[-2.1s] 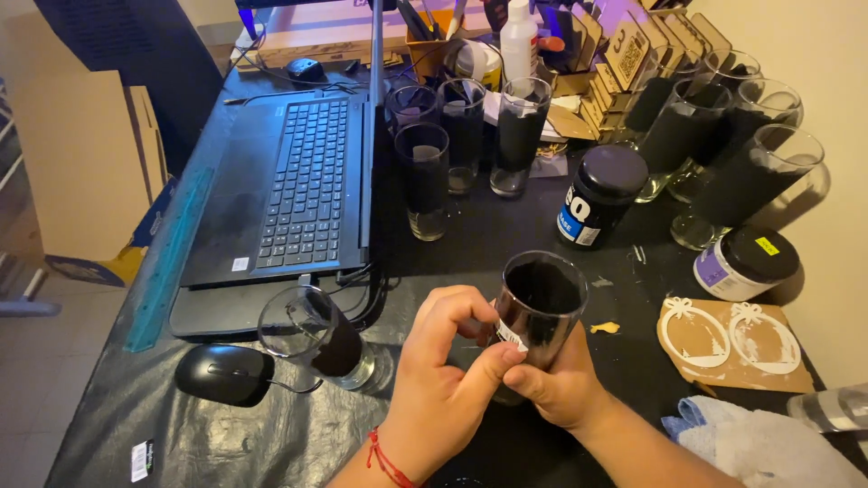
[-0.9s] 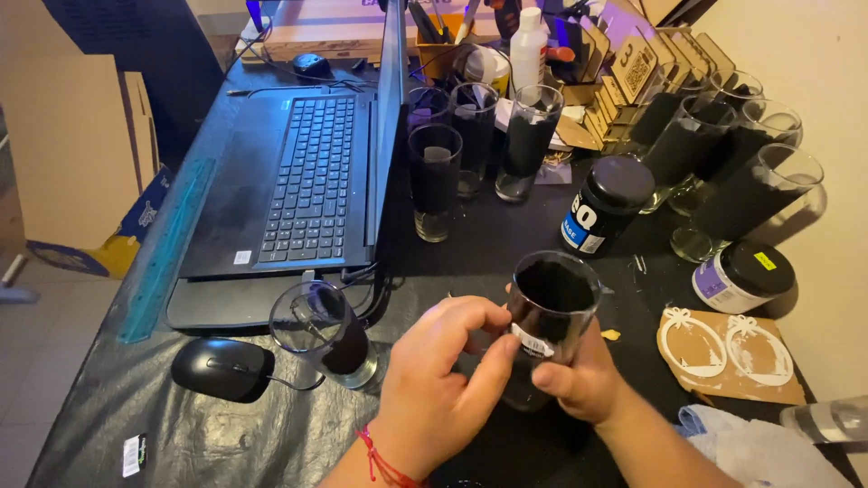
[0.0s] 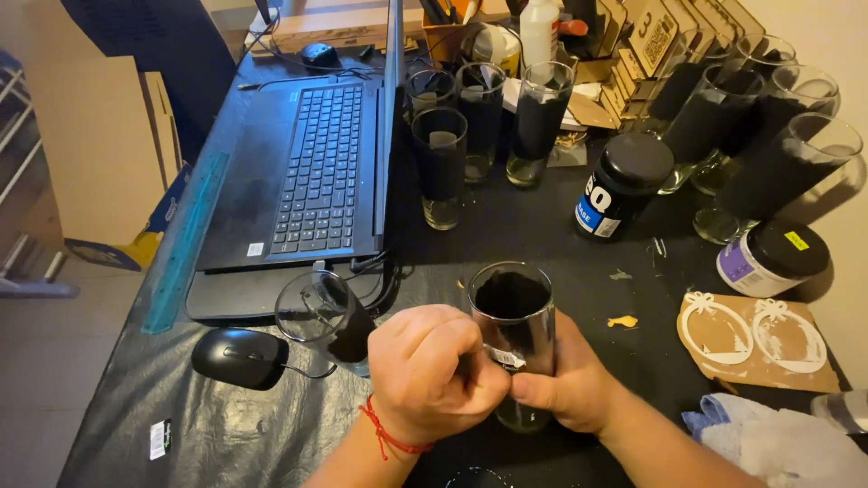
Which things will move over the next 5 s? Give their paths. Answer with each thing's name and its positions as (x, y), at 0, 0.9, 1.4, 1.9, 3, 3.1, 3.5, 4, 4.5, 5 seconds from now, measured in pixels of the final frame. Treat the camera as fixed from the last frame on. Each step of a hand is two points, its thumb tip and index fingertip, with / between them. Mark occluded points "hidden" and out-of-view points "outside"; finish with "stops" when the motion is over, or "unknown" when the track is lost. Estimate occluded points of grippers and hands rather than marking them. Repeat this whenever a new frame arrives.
tall glass with black painted patch: (515, 342) (531, 326) (536, 320) (539, 318) (535, 285) (536, 282) (537, 278) (544, 270) (561, 276) (543, 285)
white barcode sticker: (505, 358) (524, 335) (526, 329) (530, 314) (511, 295) (509, 295) (507, 292) (517, 291) (519, 334) (562, 430)
left hand: (469, 350)/(465, 360) (494, 322)/(492, 331) (499, 325)/(493, 333) (518, 323)/(507, 289) (489, 303)/(494, 306) (490, 303)/(494, 305) (487, 301)/(493, 305) (495, 305)/(500, 309) (504, 327)/(499, 337) (550, 426)/(556, 409)
right hand: (510, 386)/(481, 327) (519, 356)/(505, 308) (523, 348)/(512, 313) (533, 335)/(509, 293) (507, 309)/(527, 272) (505, 307)/(530, 271) (499, 305)/(534, 259) (507, 299)/(544, 256) (536, 289)/(529, 272) (557, 289)/(512, 270)

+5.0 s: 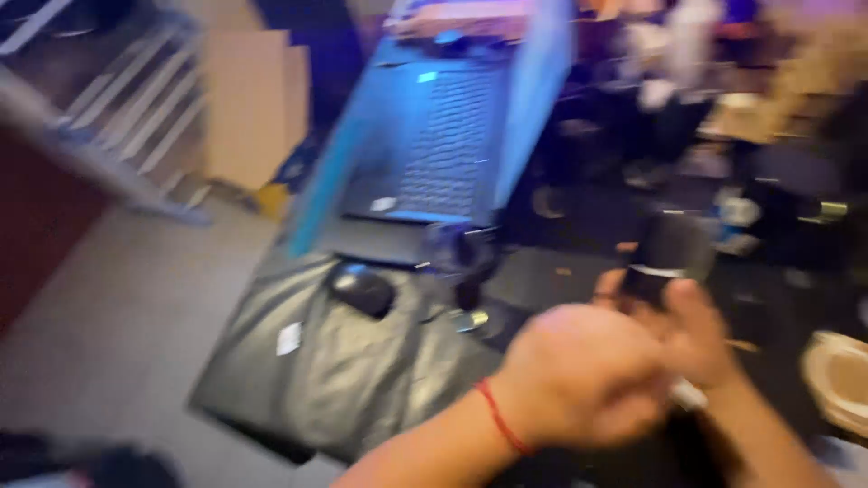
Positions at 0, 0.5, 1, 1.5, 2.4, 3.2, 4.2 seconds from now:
tall glass with black painted patch: (659, 282) (626, 299) (622, 299) (619, 295) (648, 271) (641, 279) (641, 282)
white barcode sticker: (686, 393) (273, 347) (287, 343) (296, 339) (317, 330) stops
thin white sticker scrap: (656, 271) (619, 275) (613, 278) (603, 280) hidden hidden hidden
left hand: (665, 395)/(672, 384) (267, 356)/(257, 362) (292, 338)/(283, 339) (304, 339)/(297, 302) (621, 295)/(627, 235) (610, 297)/(614, 274) (611, 293)/(628, 258)
right hand: (677, 286)/(625, 263) (627, 281)/(606, 281) (618, 285)/(602, 280) (613, 285)/(613, 274) (677, 283)/(640, 249) (670, 282)/(629, 267) (672, 289)/(632, 270)

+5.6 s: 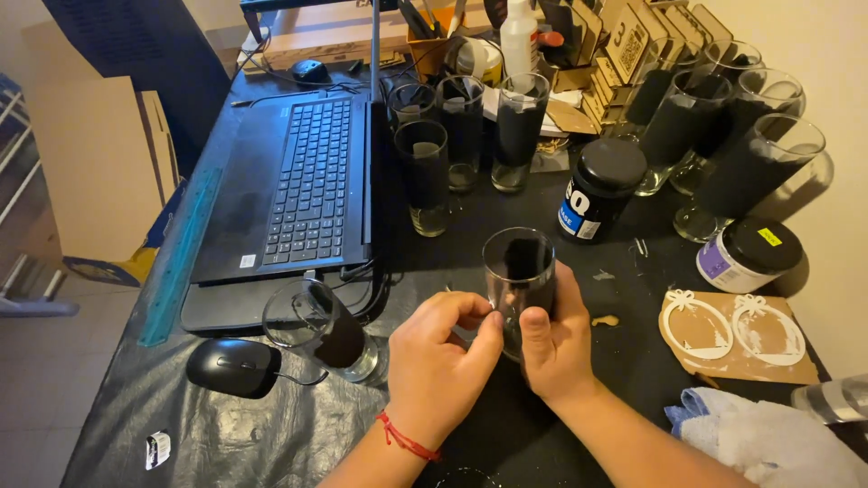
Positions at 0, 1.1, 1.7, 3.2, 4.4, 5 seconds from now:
tall glass with black painted patch: (519, 289) (517, 298) (520, 304) stops
left hand: (492, 320)/(490, 323) (507, 331)/(489, 319) (492, 314)/(491, 326) (500, 319)/(496, 300) (482, 310)/(492, 304) (497, 308)/(489, 301)
right hand: (532, 312)/(526, 264) (552, 290)/(511, 300) (568, 274)/(493, 279) (568, 295)/(507, 298) (572, 285)/(492, 284) (567, 292)/(501, 289)

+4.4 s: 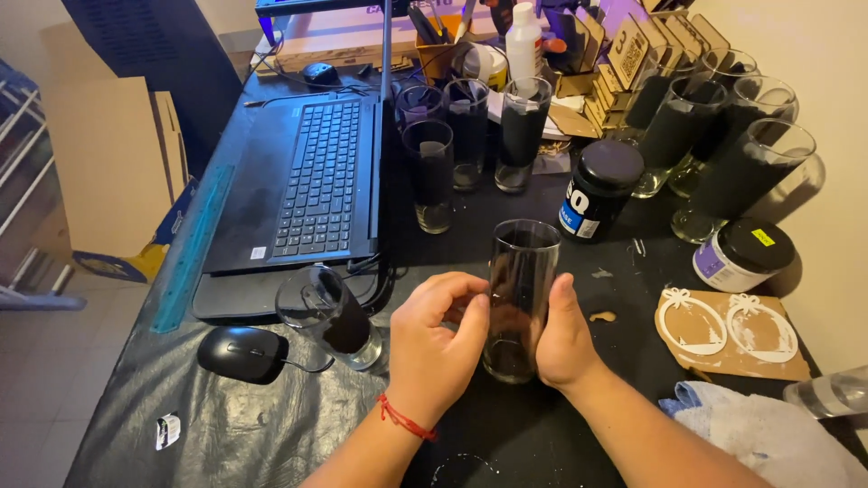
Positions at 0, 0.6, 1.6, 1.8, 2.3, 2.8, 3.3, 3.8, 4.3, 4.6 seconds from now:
tall glass with black painted patch: (519, 298) (518, 296) (529, 289) (532, 277) (523, 294) (522, 290) (520, 291) (517, 294) (514, 285) (513, 281)
left hand: (478, 298)/(487, 293) (492, 298)/(485, 292) (497, 325)/(487, 326) (537, 371)/(509, 371) (167, 455)/(160, 456) (156, 442)/(137, 452) (185, 480)/(166, 443) outside (380, 464)/(361, 478) (468, 419)/(443, 431)
right hand: (565, 277)/(489, 277) (559, 282)/(497, 281) (576, 265)/(500, 285) (582, 263)/(507, 262) (528, 265)/(506, 253) (520, 265)/(500, 256) (557, 264)/(500, 262) (568, 267)/(499, 264) (534, 272)/(513, 256) (485, 294)/(503, 267)

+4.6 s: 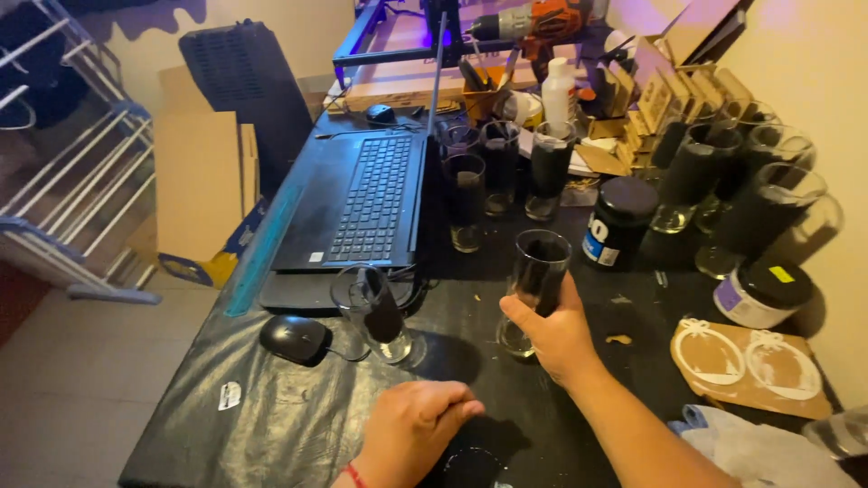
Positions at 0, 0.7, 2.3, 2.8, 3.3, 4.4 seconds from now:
tall glass with black painted patch: (532, 291) (492, 303) (432, 282) stops
tall glass with black painted patch: (465, 203) (465, 203) (473, 199) (560, 282) (554, 322) (548, 329)
white barcode sticker: hidden hidden hidden (549, 248) (536, 288) hidden
left hand: (482, 405)/(460, 416) (386, 394)/(392, 387) unknown
right hand: (506, 301)/(525, 280) (483, 342)/(485, 289) (443, 225)/(480, 202) (586, 274)/(530, 301) (563, 308)/(552, 279) (558, 322)/(551, 291)

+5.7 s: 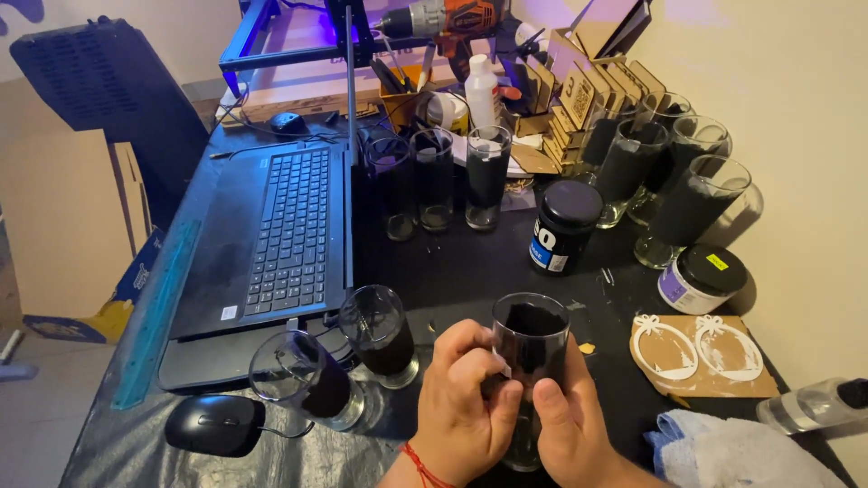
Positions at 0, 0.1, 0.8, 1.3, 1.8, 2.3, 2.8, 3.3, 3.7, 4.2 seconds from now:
tall glass with black painted patch: (526, 375) (527, 374) (546, 348) (551, 350) (554, 386) (558, 335) (539, 347) (529, 357) (529, 359) (539, 344)
white barcode sticker: (505, 370) (506, 367) (516, 343) (520, 347) (523, 351) (526, 355) (517, 361) (508, 366) (510, 358) (510, 354)
left hand: (512, 386)/(494, 358) (511, 381)/(499, 360) (515, 363)/(508, 353) (513, 370)/(508, 385) (519, 386)/(505, 404) (527, 366)/(528, 354) (510, 371)/(507, 392) (502, 371)/(504, 383) (503, 368)/(502, 379) (522, 364)/(511, 382)
right hand: (543, 380)/(519, 333) (542, 376)/(519, 333) (542, 375)/(554, 313) (537, 381)/(559, 312) (562, 434)/(564, 334) (555, 374)/(569, 293) (541, 384)/(544, 303) (547, 368)/(516, 327) (546, 357)/(514, 328) (549, 363)/(530, 321)

